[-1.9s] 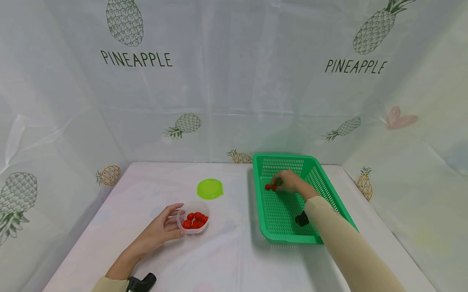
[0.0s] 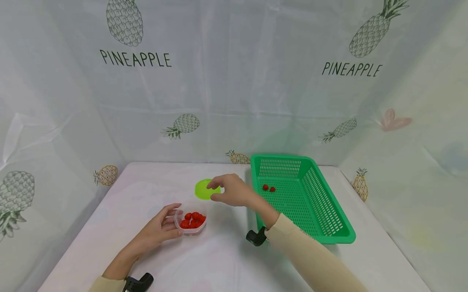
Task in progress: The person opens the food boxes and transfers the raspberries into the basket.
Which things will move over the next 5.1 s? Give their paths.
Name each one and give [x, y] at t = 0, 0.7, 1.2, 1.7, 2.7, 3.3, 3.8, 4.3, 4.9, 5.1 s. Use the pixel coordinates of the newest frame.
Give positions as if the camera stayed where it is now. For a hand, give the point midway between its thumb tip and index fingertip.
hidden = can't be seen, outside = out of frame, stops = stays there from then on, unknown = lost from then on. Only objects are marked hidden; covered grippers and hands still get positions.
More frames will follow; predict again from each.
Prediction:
red raspberry: [195, 215] [195, 215] [195, 215] [195, 216] [195, 214] [194, 194] [233, 170] [267, 165] [277, 177] [278, 182]
right hand: [209, 195] [194, 213] [193, 217] [193, 219] [192, 218] [192, 198] [232, 173] [268, 166] [279, 178] [280, 182]

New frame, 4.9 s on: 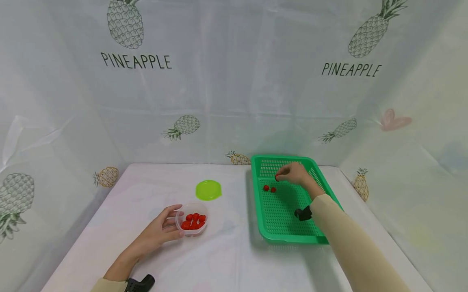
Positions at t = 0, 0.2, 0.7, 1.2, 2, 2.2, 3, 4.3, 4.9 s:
red raspberry: [277, 177] [278, 182] [279, 186] stops
right hand: [279, 178] [281, 182] [282, 187] [282, 189] [282, 190] [282, 189] [254, 171] [192, 219] [187, 226]

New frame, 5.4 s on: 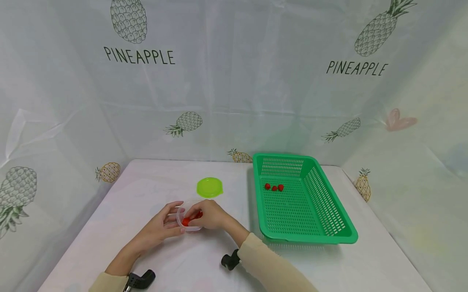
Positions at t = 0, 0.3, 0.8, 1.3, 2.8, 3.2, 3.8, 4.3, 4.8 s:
red raspberry: [190, 217] [189, 217] [190, 217] [190, 211] [270, 167] [282, 173] [287, 182] [288, 187] [287, 188]
right hand: [186, 225] [185, 225] [187, 224] [190, 213] [274, 167] [286, 174] [291, 184] [293, 188] [291, 190]

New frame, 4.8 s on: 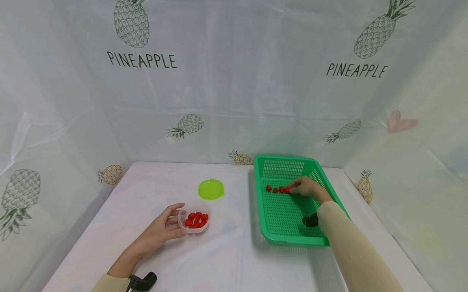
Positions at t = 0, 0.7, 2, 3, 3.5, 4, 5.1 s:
right hand: [292, 192] [293, 191] [226, 180] [194, 214] [191, 220] [189, 223] [187, 223]

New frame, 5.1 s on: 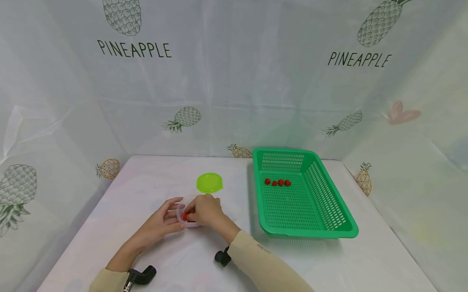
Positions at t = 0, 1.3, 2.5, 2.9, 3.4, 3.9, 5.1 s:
red raspberry: [186, 217] [185, 216] [232, 172] [263, 162] [284, 167] [293, 176] [294, 183]
right hand: [185, 218] [184, 218] [233, 174] [266, 163] [287, 168] [297, 177] [300, 185]

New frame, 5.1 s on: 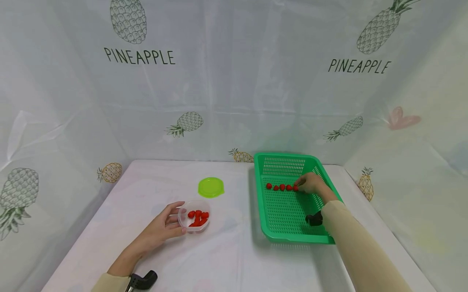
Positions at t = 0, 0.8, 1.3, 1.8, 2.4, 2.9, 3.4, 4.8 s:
right hand: [301, 189] [289, 170] [244, 176] [209, 197] [197, 211] [194, 209] [190, 214] [193, 208]

